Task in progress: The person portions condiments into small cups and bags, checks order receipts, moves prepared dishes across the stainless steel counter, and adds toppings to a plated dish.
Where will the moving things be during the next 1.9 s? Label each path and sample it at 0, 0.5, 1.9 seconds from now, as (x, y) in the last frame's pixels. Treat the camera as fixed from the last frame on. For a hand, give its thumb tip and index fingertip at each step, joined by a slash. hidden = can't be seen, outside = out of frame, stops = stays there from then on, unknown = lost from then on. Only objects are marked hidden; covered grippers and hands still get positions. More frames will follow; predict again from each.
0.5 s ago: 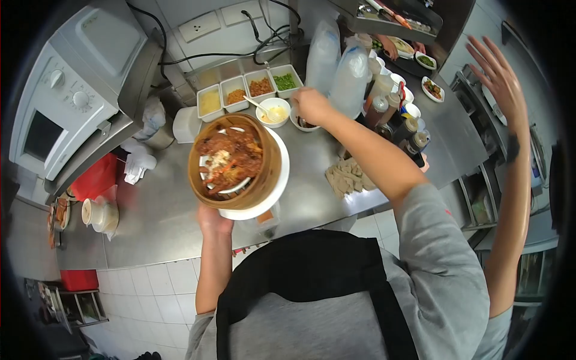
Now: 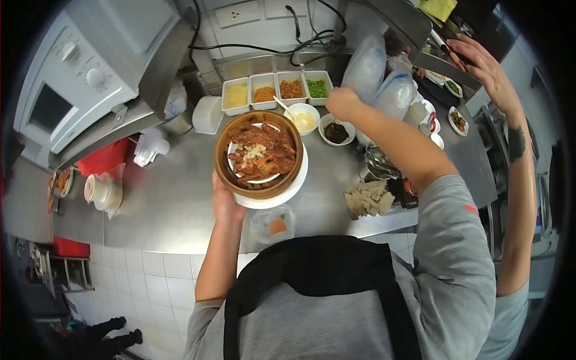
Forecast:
bamboo steamer of food on a white plate: (259, 157) (276, 140) (281, 137)
metal spoon: hidden (378, 160) (340, 137)
left hand: (225, 168)/(226, 158) (238, 146)/(244, 138) (241, 143)/(248, 135)
right hand: (337, 109)/(338, 109) (350, 141)/(350, 139) (340, 139)/(339, 141)

